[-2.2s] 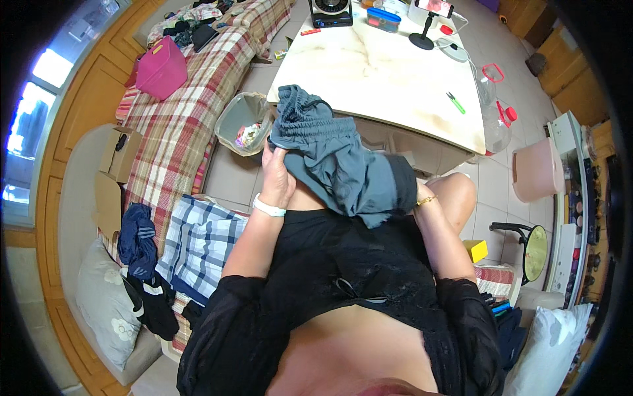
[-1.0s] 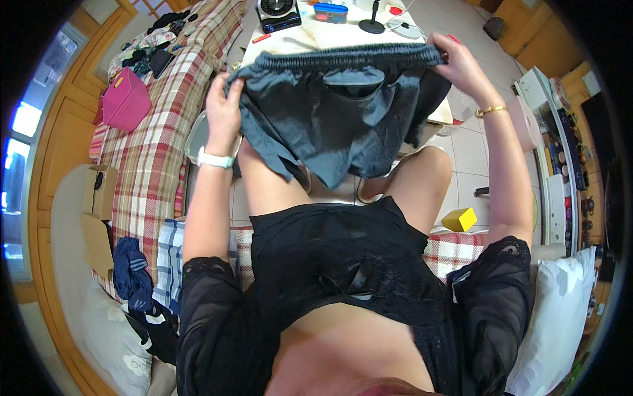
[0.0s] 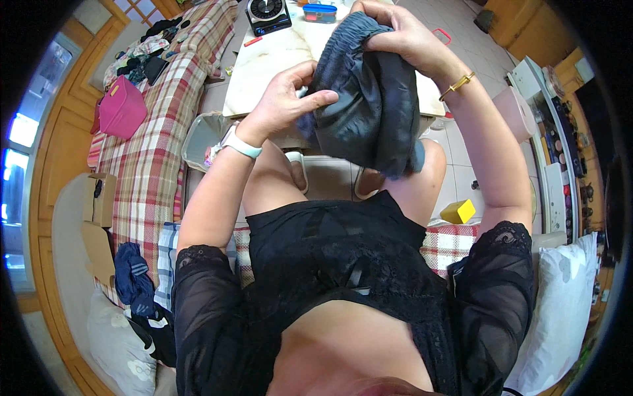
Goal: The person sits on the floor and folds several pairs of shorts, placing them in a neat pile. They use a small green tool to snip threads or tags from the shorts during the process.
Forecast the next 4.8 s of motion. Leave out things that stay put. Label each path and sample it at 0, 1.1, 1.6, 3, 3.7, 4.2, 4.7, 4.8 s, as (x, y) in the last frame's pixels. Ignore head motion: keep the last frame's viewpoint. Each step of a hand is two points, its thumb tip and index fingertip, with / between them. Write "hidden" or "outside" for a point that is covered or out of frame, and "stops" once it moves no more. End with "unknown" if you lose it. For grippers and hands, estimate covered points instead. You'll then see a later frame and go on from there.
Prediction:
blue-gray athletic shorts: (366, 99) (340, 88) (346, 137) (339, 168) (352, 167) (353, 159) stops
left hand: (333, 98)/(333, 72) (254, 53)/(247, 45) (328, 108)/(328, 91) (284, 138)/(277, 123) (321, 133)/(318, 125) (319, 134)/(315, 126) unknown
right hand: (363, 45)/(354, 32) (411, 33)/(412, 37) (285, 52)/(282, 48) (390, 161)/(371, 140) (388, 131)/(392, 141) (413, 88)/(415, 83) (407, 81)/(408, 79) (406, 84)/(409, 83)

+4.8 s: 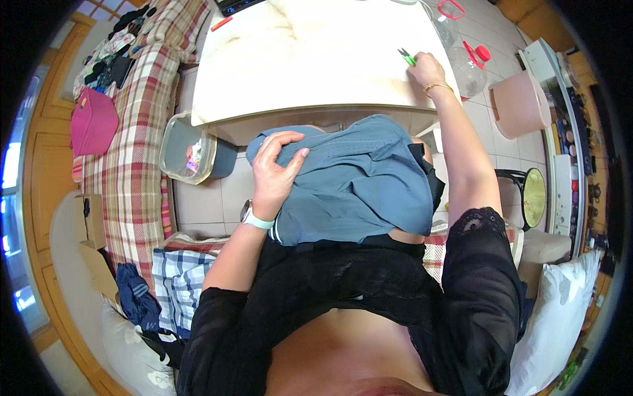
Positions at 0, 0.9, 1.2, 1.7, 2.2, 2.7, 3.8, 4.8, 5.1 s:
blue-gray athletic shorts: (348, 181) (339, 187) (330, 187) (329, 192) (327, 196) (324, 198) (325, 199) (328, 188) (328, 187)
green thread snips: (408, 58) (370, 83) (342, 145) (346, 174) (349, 189) (346, 194) (332, 215) (322, 214) (321, 213)
left hand: (306, 150)/(300, 139) (303, 136)/(300, 134) (299, 134)/(297, 133) (296, 152)/(292, 152) (297, 183)/(293, 182) (295, 184)/(291, 179) (299, 187)/(296, 186) (302, 195)/(298, 193) (302, 196)/(299, 194)
right hand: (415, 66)/(419, 64) (373, 88)/(358, 94) (341, 145)/(330, 141) (332, 174)/(343, 168) (338, 191)/(343, 177) (341, 192)/(334, 176) (333, 194)/(321, 204) (325, 195)/(313, 210) (324, 196)/(313, 209)

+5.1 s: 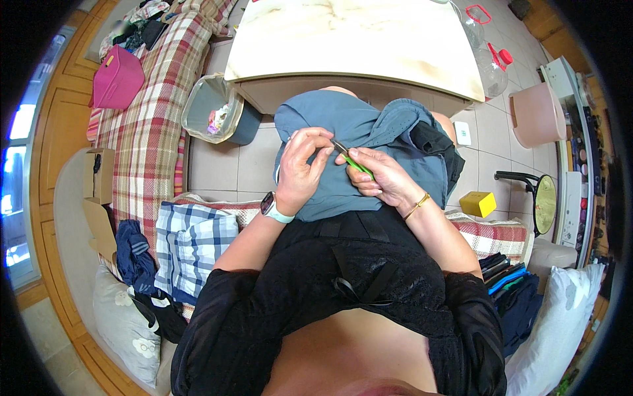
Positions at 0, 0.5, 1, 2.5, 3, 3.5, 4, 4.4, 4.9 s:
blue-gray athletic shorts: (356, 147) (355, 146) (354, 147) (352, 151) (360, 151) (377, 144) (373, 142) (386, 156) (410, 82)
green thread snips: (352, 160) (354, 161) (349, 162) (469, 111) (467, 124) (489, 106) (424, 53) stops
left hand: (331, 149)/(329, 146) (328, 151)/(325, 148) (328, 154)/(326, 150) (210, 119)/(201, 121) (242, 116)/(251, 118) (302, 121)/(306, 113) (313, 125)/(321, 100) (355, 106)/(366, 82) (301, 22)/outside
right hand: (354, 151)/(341, 164) (352, 151)/(341, 165) (348, 152)/(338, 167) (462, 125)/(461, 127) (453, 130)/(453, 132) (477, 99)/(473, 107) (431, 62)/(442, 51) (368, 115)/(361, 86) unknown

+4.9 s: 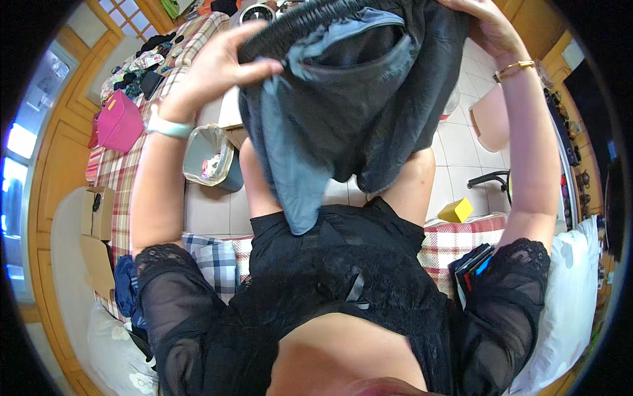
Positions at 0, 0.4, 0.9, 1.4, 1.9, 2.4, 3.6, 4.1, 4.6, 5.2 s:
blue-gray athletic shorts: (346, 99) (338, 81) (336, 73) (332, 70) (315, 98) (287, 163) (281, 175) (281, 175) (279, 177) (273, 183)
left hand: (279, 72)/(283, 38) (243, 15)/outside (190, 10)/outside (176, 19)/outside (170, 79)/(187, 68) (198, 133)/(204, 124) (294, 220)/(272, 169) (288, 219)/(266, 186) (277, 224)/(272, 224) (317, 231)/(310, 227)
right hand: outside (450, 6)/(447, 2) (488, 11)/(480, 8) (484, 9)/(481, 9) (426, 16)/(419, 23) (329, 75)/(328, 81) (321, 233)/(310, 225) (323, 227)/(325, 222) (319, 215)/(322, 213) (264, 150)/(271, 141)

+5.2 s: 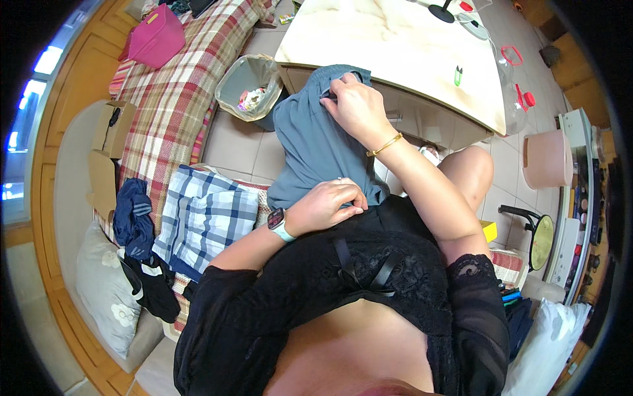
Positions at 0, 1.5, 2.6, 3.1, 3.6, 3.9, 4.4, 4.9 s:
blue-gray athletic shorts: (324, 141) (332, 148) (356, 186) (470, 138) (460, 54) (462, 53) (413, 67) (445, 57)
left hand: (360, 212)/(355, 205) (302, 177)/(304, 169) (371, 157)/(379, 154) (376, 52)/(393, 40) outside unknown
right hand: (328, 102)/(338, 94) (387, 101)/(387, 95) (437, 157)/(424, 139) (546, 125)/(533, 113) unknown

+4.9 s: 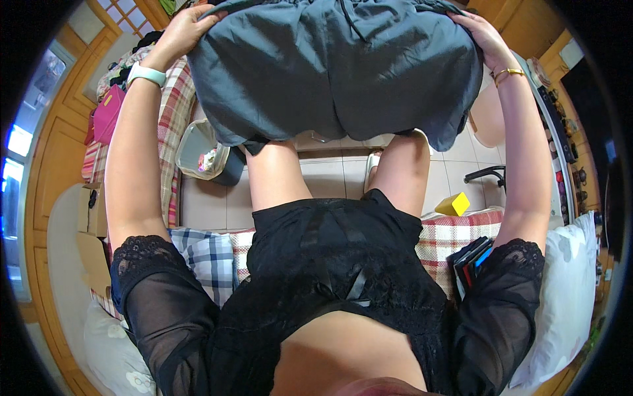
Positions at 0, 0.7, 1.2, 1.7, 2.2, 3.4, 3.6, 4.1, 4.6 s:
blue-gray athletic shorts: (334, 67) (326, 68) (310, 80) (297, 142) (274, 166) (271, 161) (270, 163) stops
left hand: (217, 19)/(222, 15) (187, 23)/(181, 29) (122, 40)/(141, 32) (188, 125)/(189, 126) (284, 153)/(278, 157) (230, 147)/(234, 138) (230, 156)/(228, 144) (223, 163)/(222, 157) (214, 159)/(216, 155)
right hand: (452, 14)/(442, 12) (433, 7)/(425, 9) (427, 14)/(420, 18) (374, 54)/(364, 52) (290, 145)/(280, 122) (301, 138)/(300, 146) (301, 141)/(298, 151) (307, 140)/(299, 145) (309, 138)/(301, 143)

